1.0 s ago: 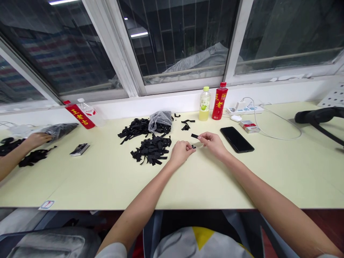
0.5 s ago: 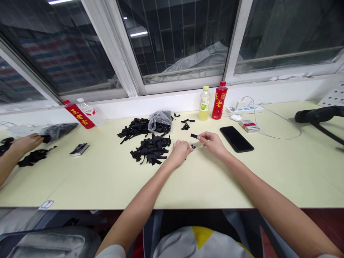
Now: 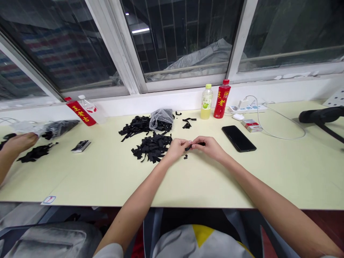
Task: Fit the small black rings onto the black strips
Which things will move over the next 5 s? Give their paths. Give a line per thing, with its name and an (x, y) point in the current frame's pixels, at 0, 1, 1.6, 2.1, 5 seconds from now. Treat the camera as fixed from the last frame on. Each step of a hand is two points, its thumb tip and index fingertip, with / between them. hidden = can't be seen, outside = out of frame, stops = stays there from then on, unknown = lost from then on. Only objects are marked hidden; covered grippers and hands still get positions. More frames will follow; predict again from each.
right hand: (190, 147)/(191, 147) (191, 145)/(195, 145) (192, 142)/(196, 141) (188, 146)/(191, 145) (187, 145)/(193, 144)

